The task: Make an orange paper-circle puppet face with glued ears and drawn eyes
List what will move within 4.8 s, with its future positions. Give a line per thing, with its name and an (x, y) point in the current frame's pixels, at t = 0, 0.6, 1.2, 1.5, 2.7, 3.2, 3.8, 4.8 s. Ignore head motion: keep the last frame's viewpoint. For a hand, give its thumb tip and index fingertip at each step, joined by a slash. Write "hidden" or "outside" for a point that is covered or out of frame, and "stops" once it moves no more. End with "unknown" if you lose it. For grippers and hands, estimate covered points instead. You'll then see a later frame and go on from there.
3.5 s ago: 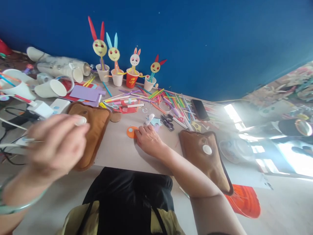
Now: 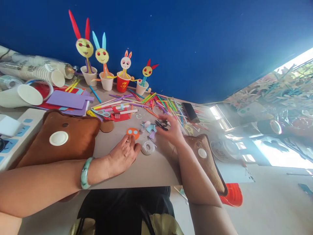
purple paper ear: (152, 136) (152, 136) (152, 136) (152, 136) (152, 136) (152, 136) (154, 136) (135, 130)
left hand: (132, 149)/(133, 147) (134, 148)/(135, 144) (133, 148)/(134, 146) (133, 148)/(134, 145) (134, 143)/(135, 142) (133, 141)/(135, 140) (133, 140)/(135, 141) (139, 125)/(137, 131)
right hand: (158, 126)/(159, 116) (157, 117)/(155, 103) (171, 111)/(172, 103) (161, 112)/(161, 109) (157, 135)/(155, 136) (156, 134)/(153, 135) (155, 137)/(155, 134) (157, 129)/(154, 130)

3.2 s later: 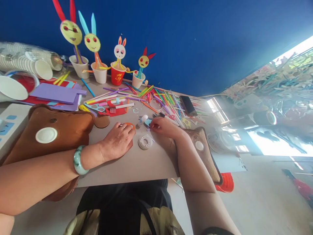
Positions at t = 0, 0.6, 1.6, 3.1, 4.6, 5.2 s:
purple paper ear: (149, 130) (151, 130) (132, 125) hidden (136, 130) (134, 127)
purple paper ear: hidden hidden (154, 123) (141, 132) (138, 130) (135, 129)
left hand: (130, 136)/(132, 135) (130, 135)/(132, 136) (135, 120)/(134, 125) unknown
right hand: (153, 128)/(151, 129) (153, 131)/(152, 128) (154, 123)/(151, 124) (141, 132)/(143, 132) (139, 132)/(137, 130) (137, 131)/(135, 132)

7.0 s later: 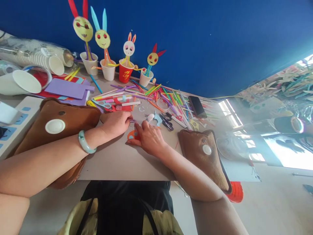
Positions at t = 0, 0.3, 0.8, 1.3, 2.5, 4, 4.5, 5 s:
left hand: (128, 119)/(131, 119) (129, 115)/(133, 114) (132, 116)/(133, 118) (131, 125)/(129, 130) (131, 125)/(135, 128) (129, 127)/(132, 127) stops
right hand: (127, 139)/(137, 127) (129, 142)/(137, 127) (130, 142)/(137, 127) (131, 142)/(137, 126) (150, 119)/(149, 116) (147, 121)/(145, 118) stops

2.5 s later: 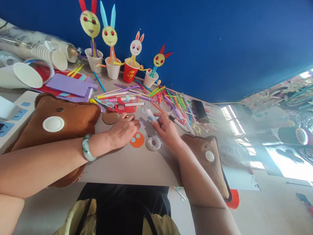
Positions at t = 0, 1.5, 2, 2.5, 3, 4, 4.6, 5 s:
white glue stick: (152, 117) (150, 122) (151, 124) (149, 124) (149, 123) (152, 124) (149, 122) (149, 124)
right hand: (153, 122)/(152, 118) (150, 123)/(148, 120) stops

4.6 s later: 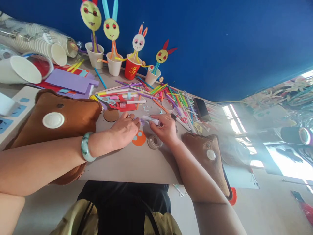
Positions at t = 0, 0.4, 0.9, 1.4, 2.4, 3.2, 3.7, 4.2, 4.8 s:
white glue stick: (151, 120) (151, 122) (151, 125) (153, 127) (154, 127) (153, 123) stops
right hand: (152, 122)/(150, 119) (151, 123)/(150, 120) (151, 126)/(150, 124) (151, 128)/(152, 127) (151, 128)/(152, 127) (150, 124)/(151, 123) stops

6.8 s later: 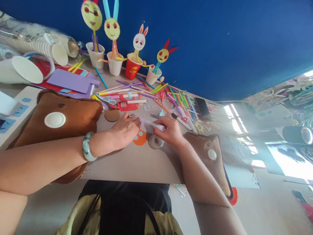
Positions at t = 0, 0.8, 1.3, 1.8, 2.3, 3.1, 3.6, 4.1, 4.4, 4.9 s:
white glue stick: (156, 126) (172, 105) (188, 106) (171, 129) (172, 142) stops
purple paper ear: (143, 121) (143, 121) (143, 121) (143, 121) (143, 121) (141, 117) (146, 116) (151, 120) (151, 128) (151, 129)
right hand: (153, 127)/(154, 126) (174, 109)/(171, 106) (183, 106)/(177, 111) (173, 134)/(174, 133) (163, 128)/(164, 128) (142, 119)/(143, 119) (150, 117)/(151, 118) (152, 121)/(154, 122) (151, 130)/(154, 129) (151, 132)/(154, 130)

